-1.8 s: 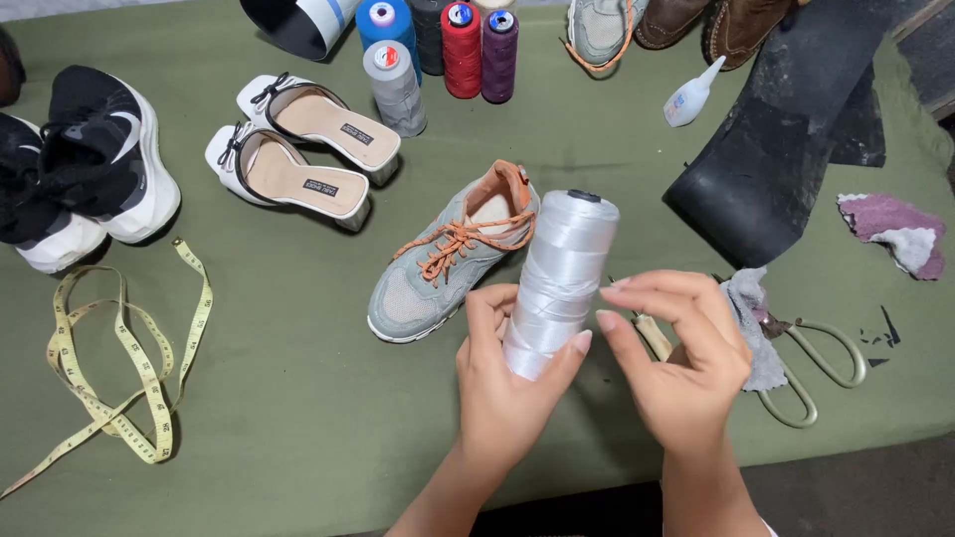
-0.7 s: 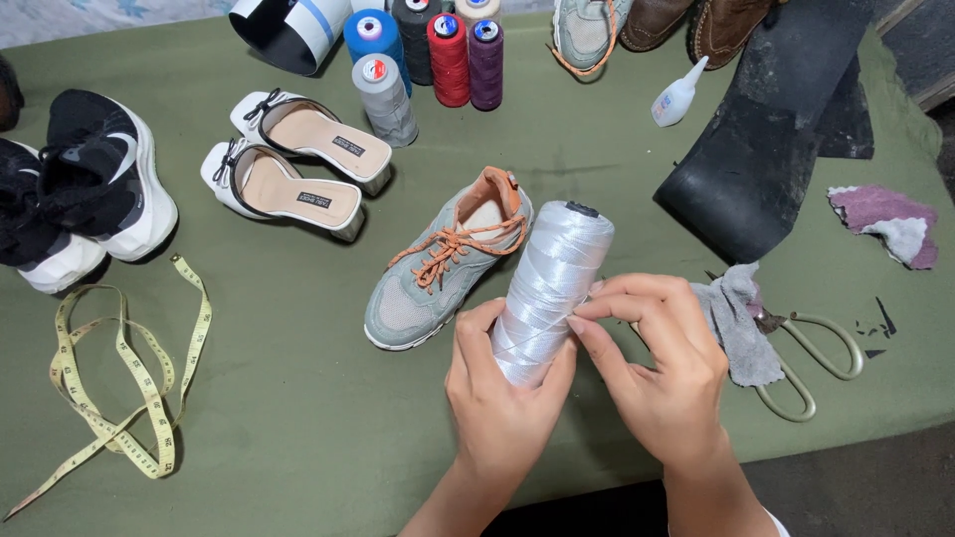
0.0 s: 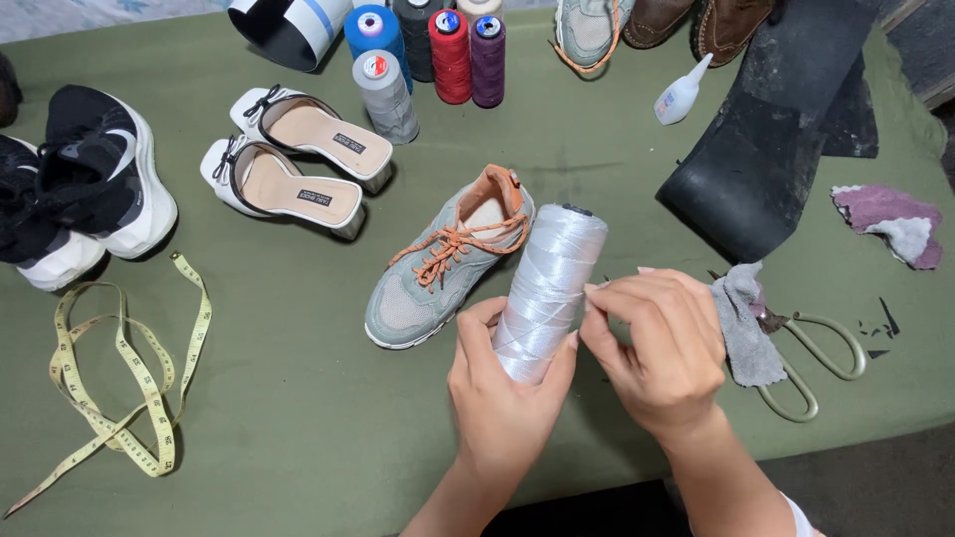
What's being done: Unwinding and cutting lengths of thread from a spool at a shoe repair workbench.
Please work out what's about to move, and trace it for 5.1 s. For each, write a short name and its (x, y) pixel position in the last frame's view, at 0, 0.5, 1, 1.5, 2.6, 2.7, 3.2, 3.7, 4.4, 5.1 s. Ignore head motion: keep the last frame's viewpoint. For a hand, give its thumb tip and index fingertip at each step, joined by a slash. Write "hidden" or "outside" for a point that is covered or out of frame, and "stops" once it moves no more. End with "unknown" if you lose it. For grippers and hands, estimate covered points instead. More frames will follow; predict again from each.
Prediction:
large white thread spool: (548, 294) (546, 295) (538, 293) (551, 297) (375, 316) (362, 317) (466, 343) (564, 323) (562, 341) (495, 337)
left hand: (568, 342)/(505, 313) (567, 342)/(506, 314) (560, 340)/(499, 312) (564, 343)/(507, 313) (384, 343)/(393, 306) (369, 343)/(382, 306) (420, 360)/(472, 333) (487, 368)/(492, 351) (570, 384)/(548, 328) (492, 364)/(494, 333)
right hand: (596, 292)/(596, 300) (600, 292)/(594, 302) (590, 301)/(583, 312) (589, 324)/(592, 329) (714, 371)/(699, 368) (691, 393)/(657, 376) (562, 367)/(550, 290) (608, 296)/(597, 265) (599, 298)/(555, 262) (620, 289)/(620, 299)

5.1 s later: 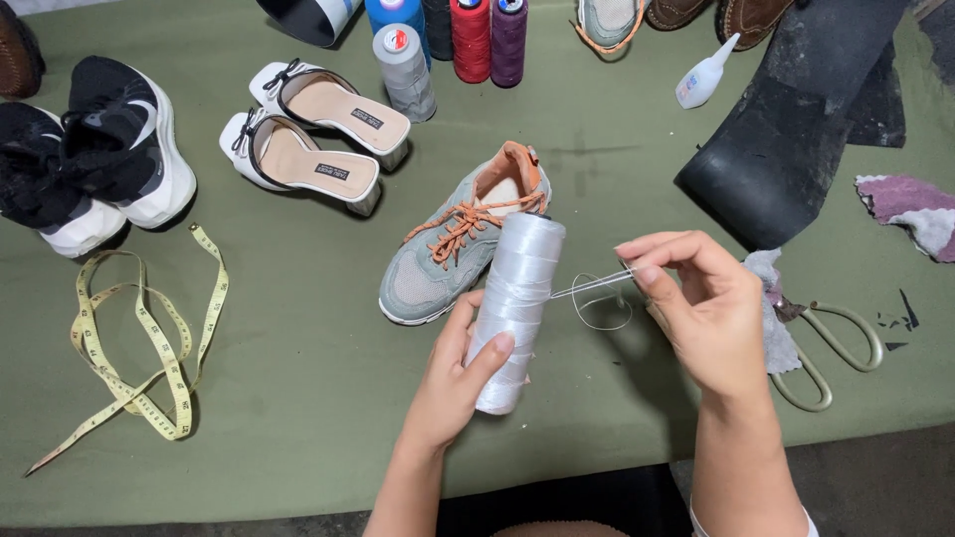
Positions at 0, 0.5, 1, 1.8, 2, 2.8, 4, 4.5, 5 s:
large white thread spool: (513, 310) (466, 303) (387, 304) (498, 330) (477, 327) (479, 325) (461, 327) (412, 322) (451, 322)
left hand: (511, 335)/(511, 308) (461, 330)/(459, 294) (373, 336)/(397, 294) (478, 359)/(502, 320) (443, 350)/(499, 326) (436, 339)/(512, 324) (416, 342)/(501, 305) (369, 341)/(458, 292) (408, 337)/(476, 344)
right hand: (643, 264)/(642, 274) outside (911, 390)/(954, 363) (555, 293)/(558, 294) (525, 329)/(525, 316) (527, 312)/(526, 311) unknown

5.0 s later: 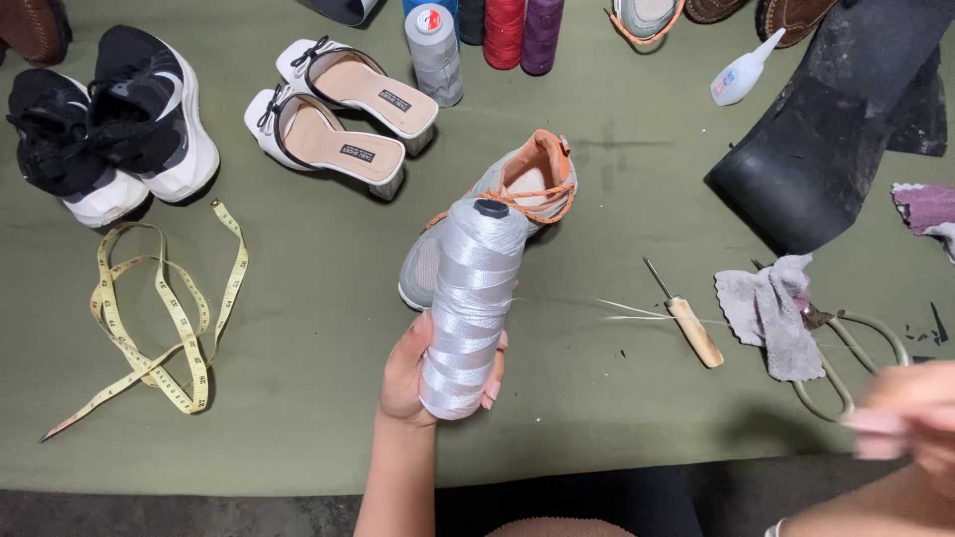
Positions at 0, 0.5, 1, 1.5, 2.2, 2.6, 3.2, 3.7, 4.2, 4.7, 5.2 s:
large white thread spool: (470, 307) (493, 316) (532, 332) (523, 322) (535, 312) (542, 317) (514, 325) (522, 320) (581, 301) (571, 295) (562, 265)
left hand: (426, 320)/(494, 331) (449, 324)/(520, 346) (482, 344)/(544, 348) (480, 333)/(543, 346) (505, 334)/(544, 315) (513, 343)/(540, 332) (464, 324)/(556, 299) (473, 330)/(551, 354) (586, 334)/(525, 283) (565, 322)/(575, 283) (566, 290)/(557, 245)
right hand: (832, 487)/(770, 396) (542, 327)/(554, 334) (620, 309)/(626, 322) (562, 330)/(573, 320) (566, 321)/(572, 317) (584, 354)/(580, 346) (677, 307)/(657, 332) (600, 330)/(616, 315) (621, 297)/(610, 269) (629, 269)/(637, 248) (614, 262)/(610, 261)

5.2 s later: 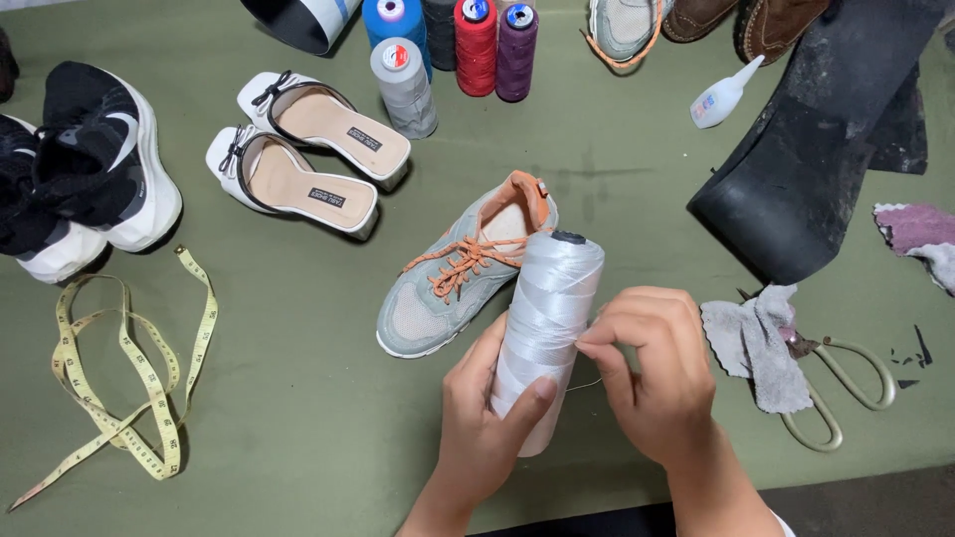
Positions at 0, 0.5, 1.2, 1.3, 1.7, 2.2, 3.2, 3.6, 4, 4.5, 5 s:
large white thread spool: (545, 340) (533, 342) (517, 369) (510, 375) (519, 390) (378, 368) (401, 402) (416, 425) (397, 416) (390, 408) (422, 420)
left hand: (548, 377)/(540, 311) (540, 398)/(492, 314) (478, 386)/(464, 356) (469, 392)/(466, 362) (459, 421)/(467, 392) (384, 388)/(316, 365) (365, 434)/(414, 429) (359, 448)/(422, 464) (334, 444)/(436, 419) (325, 437)/(450, 412) (355, 444)/(476, 431)
right hand: (598, 340)/(595, 334) (629, 315)/(635, 315) (626, 353)/(639, 347) (581, 372)/(600, 360) (677, 302)/(673, 306) (894, 225)/(880, 237) (555, 329)/(547, 363) (617, 309)/(595, 344) (560, 325)/(547, 295) (474, 476)/(475, 482) (539, 364)/(517, 374)

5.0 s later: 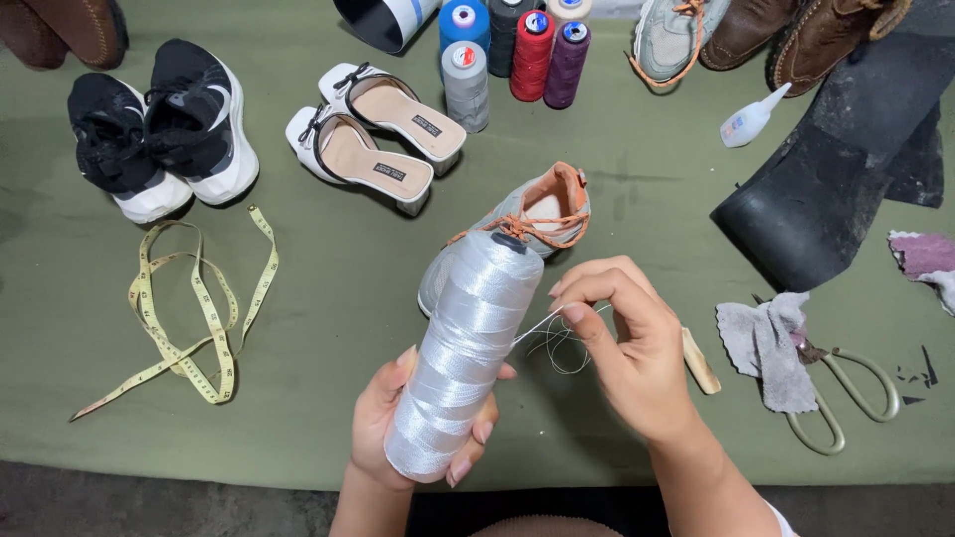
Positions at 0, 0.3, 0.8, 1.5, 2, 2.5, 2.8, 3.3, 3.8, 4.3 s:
large white thread spool: (463, 354) (464, 365) (533, 409) (442, 348) (501, 338) (528, 341) (531, 338) stops
left hand: (406, 363)/(507, 371) (405, 374)/(507, 385) (498, 427)/(523, 407) (399, 372)/(461, 361) (478, 368)/(497, 336) (510, 370)/(519, 331) (515, 369)/(522, 329) (515, 363)/(527, 328) (520, 364)/(522, 325) (524, 365)/(519, 326)
right hand: (576, 295)/(555, 307) (531, 339)/(526, 353) (654, 281)/(640, 308) (735, 334)/(720, 357) (558, 347)/(562, 340) (586, 339)/(587, 337) (581, 339)/(585, 339) (590, 322)/(592, 330) stops

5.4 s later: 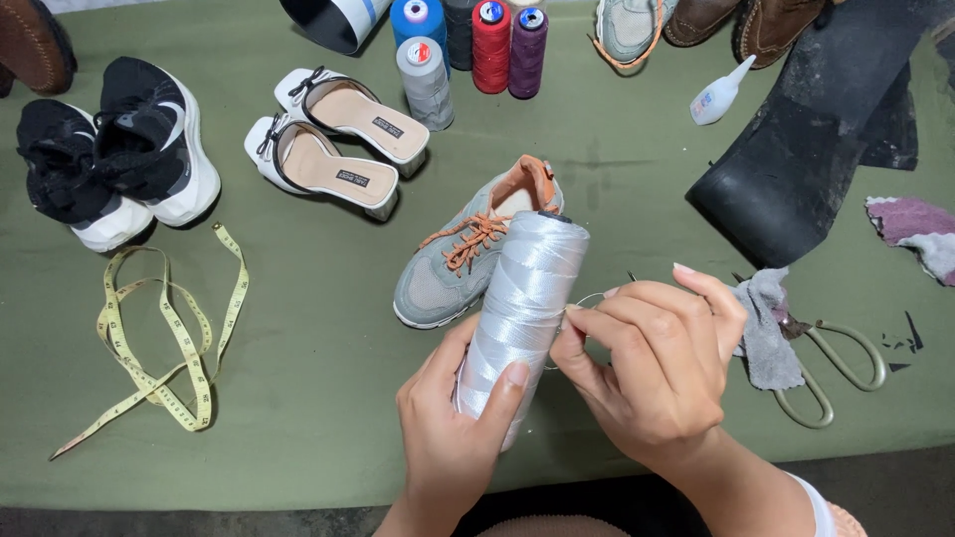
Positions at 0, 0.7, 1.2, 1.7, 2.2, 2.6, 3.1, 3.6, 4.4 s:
large white thread spool: (518, 327) (516, 338) (517, 342) (460, 364) (443, 379) (475, 389) (460, 389) (399, 351) (430, 282)
left hand: (517, 365)/(502, 324) (504, 367)/(510, 334) (501, 372)/(516, 343) (409, 374)/(507, 373) (409, 385)/(496, 400) (430, 384)/(519, 381) (420, 387)/(510, 417) (356, 361)/(447, 369) (392, 279)/(464, 276)
right hand: (573, 302)/(577, 320) (572, 323)/(567, 325) (592, 316)/(595, 315) (642, 330)/(629, 366) (649, 349)/(663, 311) (515, 400)/(520, 400) (591, 510)/(594, 498) (873, 458)/(820, 422) (829, 369)/(837, 362)

